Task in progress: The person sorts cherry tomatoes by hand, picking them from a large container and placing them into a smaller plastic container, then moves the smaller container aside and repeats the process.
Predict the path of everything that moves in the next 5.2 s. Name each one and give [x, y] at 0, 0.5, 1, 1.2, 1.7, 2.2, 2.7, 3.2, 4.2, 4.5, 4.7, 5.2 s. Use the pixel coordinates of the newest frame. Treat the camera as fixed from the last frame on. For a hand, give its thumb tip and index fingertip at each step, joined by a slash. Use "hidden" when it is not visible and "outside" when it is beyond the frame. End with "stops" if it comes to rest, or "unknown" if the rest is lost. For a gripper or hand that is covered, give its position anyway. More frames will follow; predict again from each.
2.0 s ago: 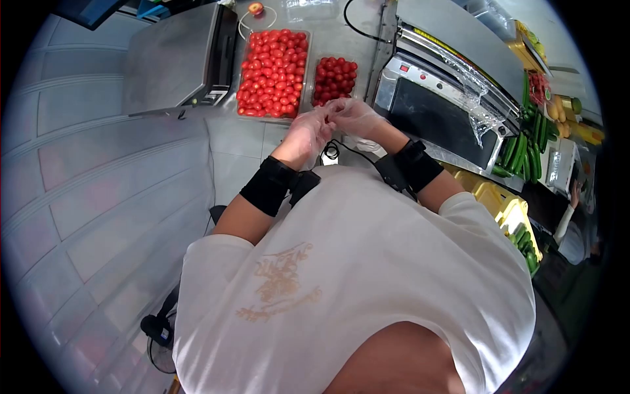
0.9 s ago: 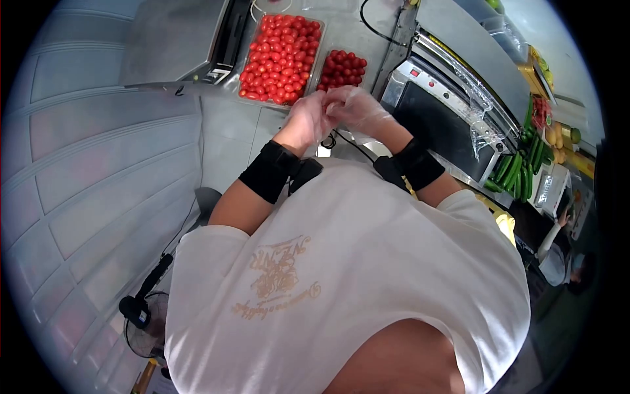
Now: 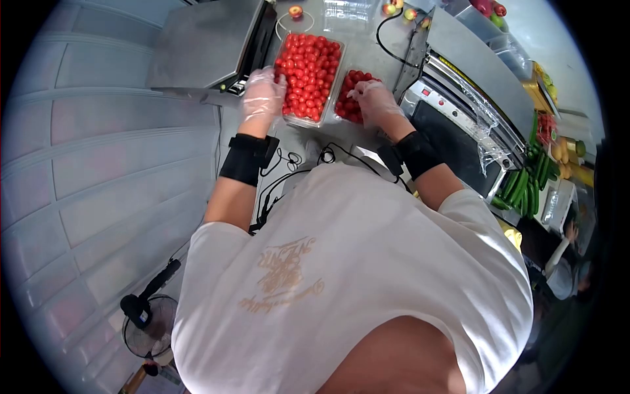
left hand: [284, 75]/[276, 71] [296, 73]/[294, 69] [298, 76]/[292, 73] [299, 74]/[293, 72] [336, 78]/[333, 78] [363, 112]/[355, 111] [363, 100]/[359, 98] [328, 94]/[328, 95] [273, 79]/[269, 73] [287, 65]/[276, 53] [288, 63]/[278, 53] [295, 59]/[290, 53]
right hand: [354, 94]/[357, 92] [366, 88]/[372, 91] [377, 90]/[380, 90] [380, 87]/[383, 88] [382, 83]/[381, 83] [393, 88]/[388, 92] [399, 87]/[396, 92] [375, 79]/[374, 88] [295, 44]/[308, 40] [293, 49]/[311, 47] [292, 53]/[297, 36] [302, 55]/[295, 38]

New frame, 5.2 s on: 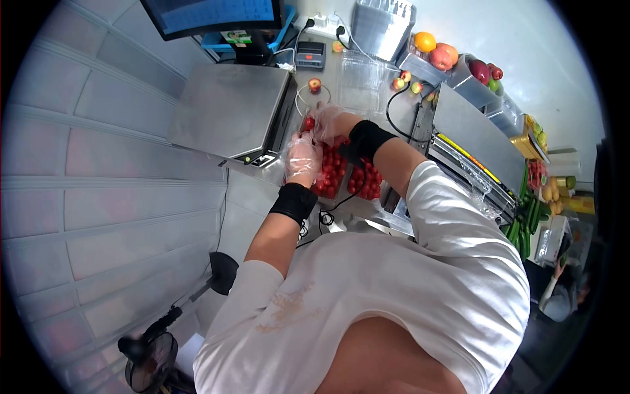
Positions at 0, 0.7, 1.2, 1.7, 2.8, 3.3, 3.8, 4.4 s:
right hand: [323, 136]/[316, 117] [316, 136]/[315, 115] [317, 138]/[315, 117] [318, 137]/[318, 124] [318, 138]/[309, 130] [323, 140]/[312, 136] [320, 136]/[311, 129] [320, 118]/[322, 122]

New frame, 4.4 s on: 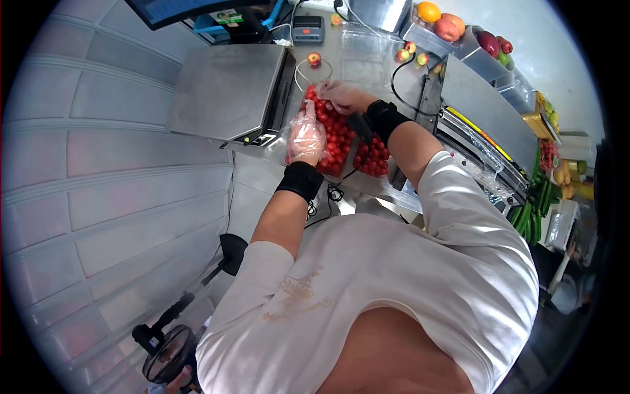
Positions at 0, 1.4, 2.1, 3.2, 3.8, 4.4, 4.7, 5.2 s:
left hand: [317, 121]/[310, 100] [316, 118]/[311, 114] [324, 141]/[314, 122] [319, 115]/[317, 119] [321, 120]/[316, 124] [322, 119]/[316, 125] stops
right hand: [319, 93]/[322, 97] [385, 135]/[382, 131] [381, 138]/[385, 138] [376, 142]/[378, 146] [380, 148]/[383, 152] [383, 144]/[386, 148] [382, 142]/[386, 146] [387, 161]/[392, 155]

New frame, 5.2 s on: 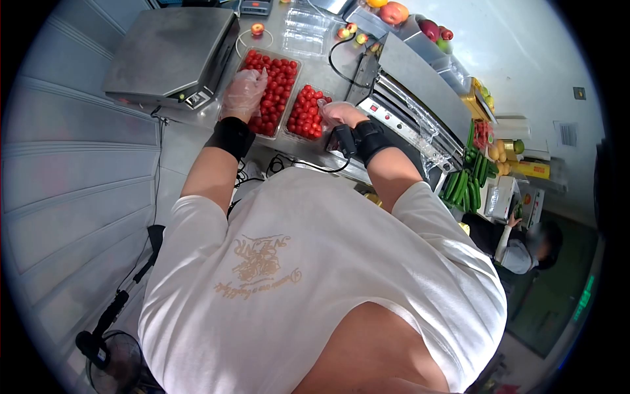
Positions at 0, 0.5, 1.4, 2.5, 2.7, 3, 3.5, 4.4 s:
handful of red cherry tomatoes: hidden hidden [312, 98] [302, 133] [296, 149] [289, 156] [280, 156] [299, 153]
left hand: [266, 69]/[259, 80] [267, 55]/[264, 64] [316, 79]/[315, 89] [302, 113]/[315, 115] [300, 130]/[311, 132] [292, 138]/[299, 142] [285, 139]/[292, 142] [303, 124]/[315, 126]
right hand: [322, 124]/[327, 118] [338, 92]/[336, 91] [325, 116]/[325, 111] [309, 138]/[307, 123] [303, 156]/[303, 139] [297, 154]/[301, 145] [297, 125]/[299, 122] [304, 146]/[302, 140]

